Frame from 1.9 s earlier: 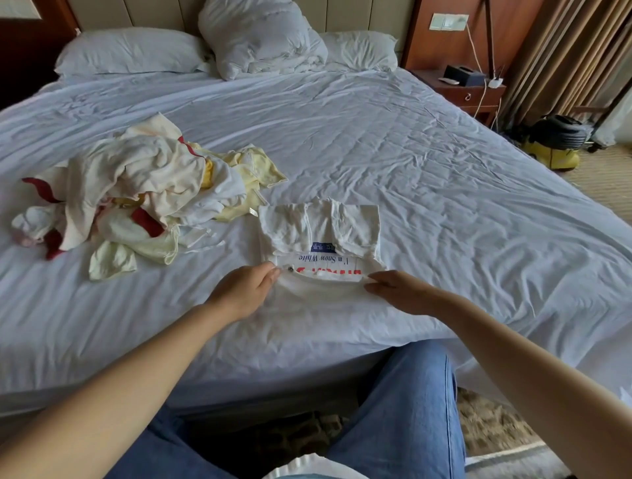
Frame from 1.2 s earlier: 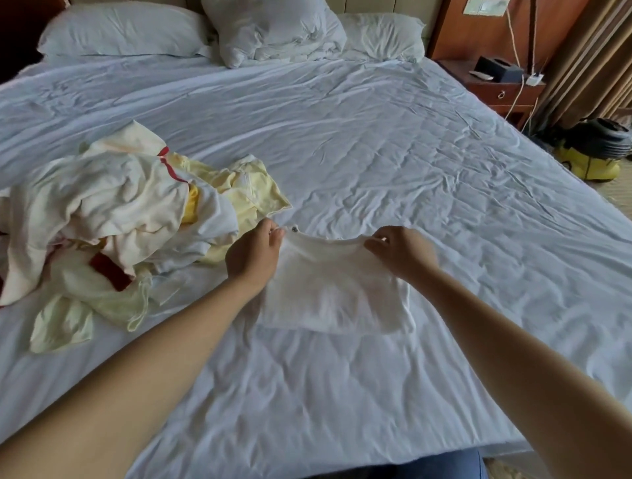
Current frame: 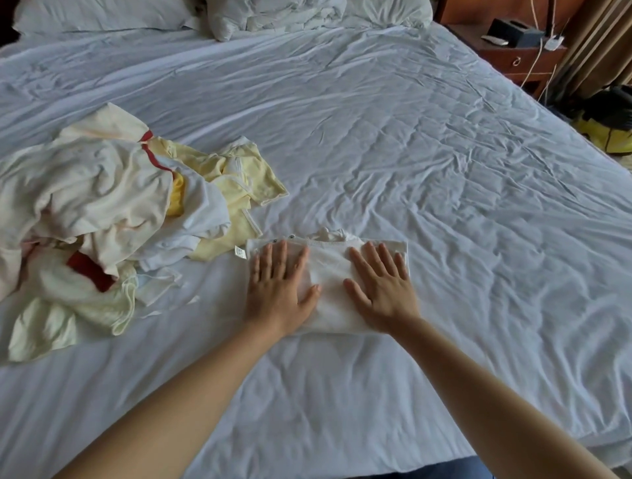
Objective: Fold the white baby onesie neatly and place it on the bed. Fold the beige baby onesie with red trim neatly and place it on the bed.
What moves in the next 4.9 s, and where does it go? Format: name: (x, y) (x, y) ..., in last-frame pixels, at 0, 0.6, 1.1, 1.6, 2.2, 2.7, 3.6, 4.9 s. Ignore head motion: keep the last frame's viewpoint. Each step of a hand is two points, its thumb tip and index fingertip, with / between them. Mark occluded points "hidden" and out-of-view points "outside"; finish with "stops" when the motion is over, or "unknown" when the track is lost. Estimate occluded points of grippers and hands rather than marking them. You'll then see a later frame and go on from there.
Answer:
white baby onesie: (328, 286) (329, 284) (329, 285) (121, 305) outside outside outside outside
left hand: (315, 286)/(301, 250) (274, 288)/(271, 263) (261, 288)/(269, 252) (4, 338)/outside outside outside outside (35, 210)/(40, 203)
right hand: (347, 280)/(352, 247) (382, 290)/(388, 265) (390, 286)/(377, 250) (229, 283)/(206, 231) outside outside outside (105, 181)/(98, 168)

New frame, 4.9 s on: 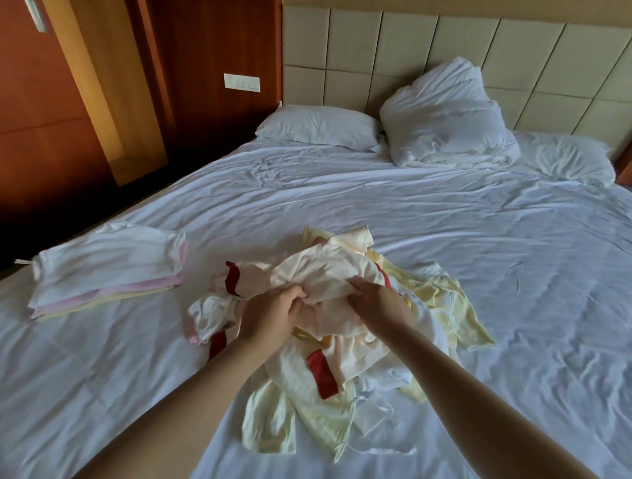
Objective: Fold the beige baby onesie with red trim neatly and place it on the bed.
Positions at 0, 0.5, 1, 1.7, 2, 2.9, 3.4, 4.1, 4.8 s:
beige baby onesie with red trim: (326, 286) (364, 310) outside outside outside outside outside outside (619, 471)
left hand: (301, 301)/(304, 295) (327, 271)/(334, 263) outside outside outside outside outside outside outside
right hand: (355, 291)/(347, 275) (422, 274)/(411, 279) outside outside outside outside outside outside outside

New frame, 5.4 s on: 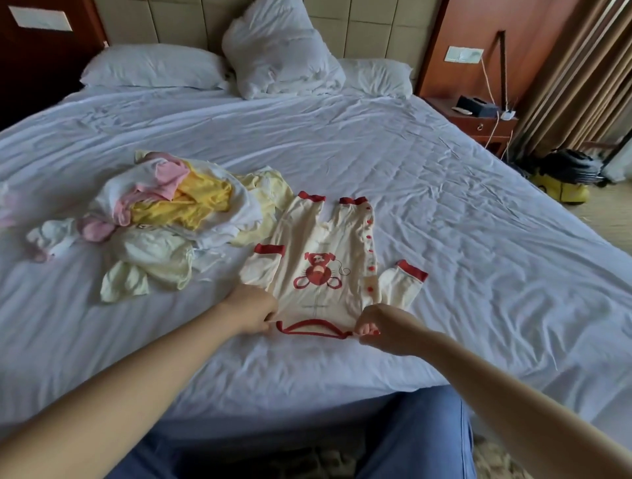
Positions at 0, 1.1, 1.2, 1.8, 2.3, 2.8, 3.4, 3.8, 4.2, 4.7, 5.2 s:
left hand: (267, 320)/(262, 318) (367, 314)/(364, 301) (366, 313)/(362, 301) (395, 317)/(377, 288) (384, 294)/(386, 291) (316, 253)/(328, 279) (322, 311)/(323, 283) (323, 318)/(318, 285) (264, 310)/(265, 308) (253, 313)/(250, 308) (252, 308)/(247, 311)
right hand: (358, 336)/(354, 331) (401, 279)/(393, 273) (400, 280)/(391, 275) (440, 304)/(439, 290) (426, 287)/(424, 279) (324, 278)/(326, 272) (345, 314)/(338, 292) (345, 317)/(340, 292) (304, 285)/(292, 268) (274, 275)/(258, 263) (278, 257)/(267, 261)

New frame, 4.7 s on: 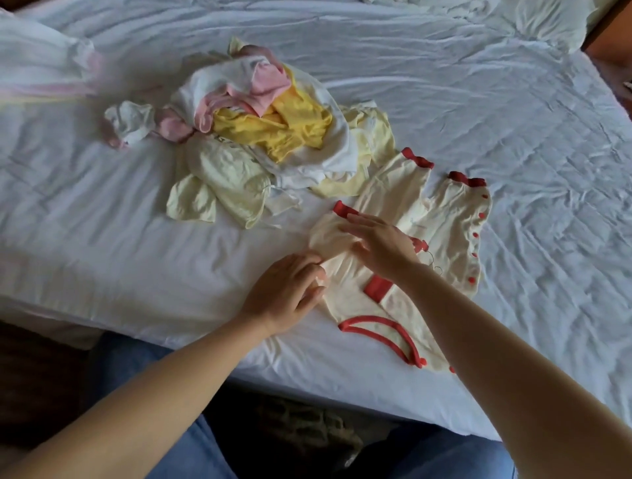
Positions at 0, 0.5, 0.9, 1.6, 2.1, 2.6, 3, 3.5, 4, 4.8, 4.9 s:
beige baby onesie with red trim: (403, 262) (400, 269) (421, 273) (419, 264) (416, 266) (413, 264) (419, 262) (413, 292) (405, 297) (394, 294) (396, 292)
left hand: (321, 287)/(318, 278) (323, 281)/(314, 281) (331, 285)/(347, 267) (324, 288)/(362, 267) (378, 308)/(371, 268) (352, 334)/(369, 283) (333, 294)/(348, 294) (345, 339)/(334, 339) (377, 238)/(379, 237) (379, 178)/(380, 160) (379, 169)/(380, 154)
right hand: (351, 246)/(338, 225) (367, 230)/(353, 229) (426, 241)/(409, 233) (420, 329)/(411, 307) (419, 319)/(407, 295) (407, 369)/(413, 308) (453, 344)/(423, 324) (461, 394)/(425, 373) (434, 267)/(422, 258) (413, 185)/(409, 177) (418, 179)/(414, 172)

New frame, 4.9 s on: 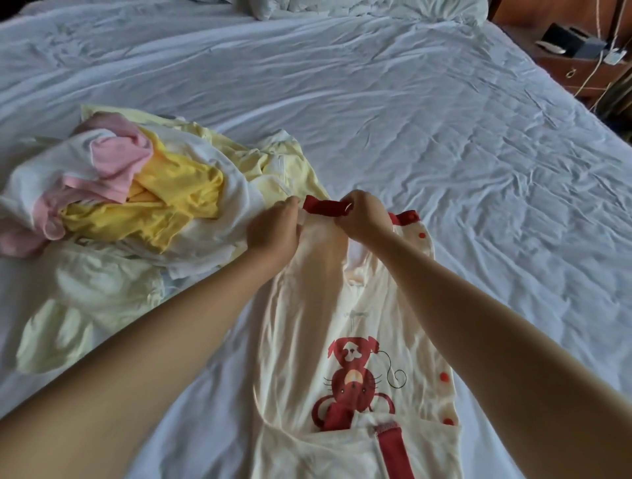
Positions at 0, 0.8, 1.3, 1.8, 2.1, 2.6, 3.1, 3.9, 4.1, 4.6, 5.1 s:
beige baby onesie with red trim: (354, 363) (349, 381) (352, 398) (352, 394) (351, 386) (352, 383) (347, 365) (356, 379) (359, 395) (356, 413) (348, 408)
left hand: (298, 218)/(296, 199) (272, 229)/(263, 225) (258, 318)/(268, 314) (302, 302)/(301, 269) (316, 314)/(305, 264) (330, 304)/(324, 270) (387, 268)/(384, 237) (389, 250)/(388, 235) (394, 280)/(391, 271) (357, 318)/(390, 314) (386, 332)/(375, 281)
right hand: (347, 216)/(340, 209) (328, 221)/(326, 216) (327, 352)/(311, 348) (344, 280)/(326, 251) (337, 276)/(330, 275) (369, 271)/(345, 265) (419, 236)/(404, 233) (441, 238)/(429, 219) (443, 274)/(440, 262) (439, 368)/(413, 350) (397, 333)/(397, 285)

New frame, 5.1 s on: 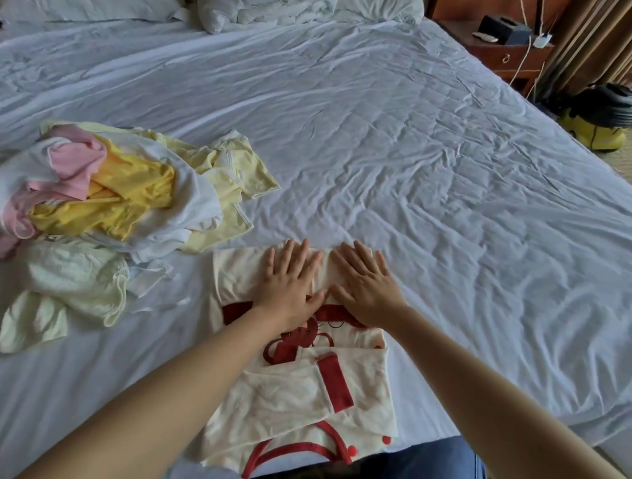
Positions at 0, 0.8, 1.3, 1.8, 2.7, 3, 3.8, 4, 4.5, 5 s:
beige baby onesie with red trim: (299, 354) (295, 361) (294, 359) (286, 357) (286, 305) (295, 306) (291, 309) (290, 308) (296, 307) (197, 316)
left hand: (325, 286)/(316, 247) outside/(261, 407) (228, 424)/(247, 395) (217, 346)/(208, 357) (238, 276)/(235, 261) (283, 309)/(279, 275) (252, 317)/(249, 288) (237, 315)/(236, 290) (234, 310)/(235, 284) (104, 326)/(96, 283)
right hand: (333, 285)/(336, 249) (340, 460)/(333, 390) (350, 430)/(336, 402) (353, 340)/(365, 351) (339, 268)/(333, 255) (307, 302)/(308, 267) (332, 308)/(331, 279) (341, 308)/(339, 283) (358, 310)/(344, 280) (273, 316)/(264, 271)

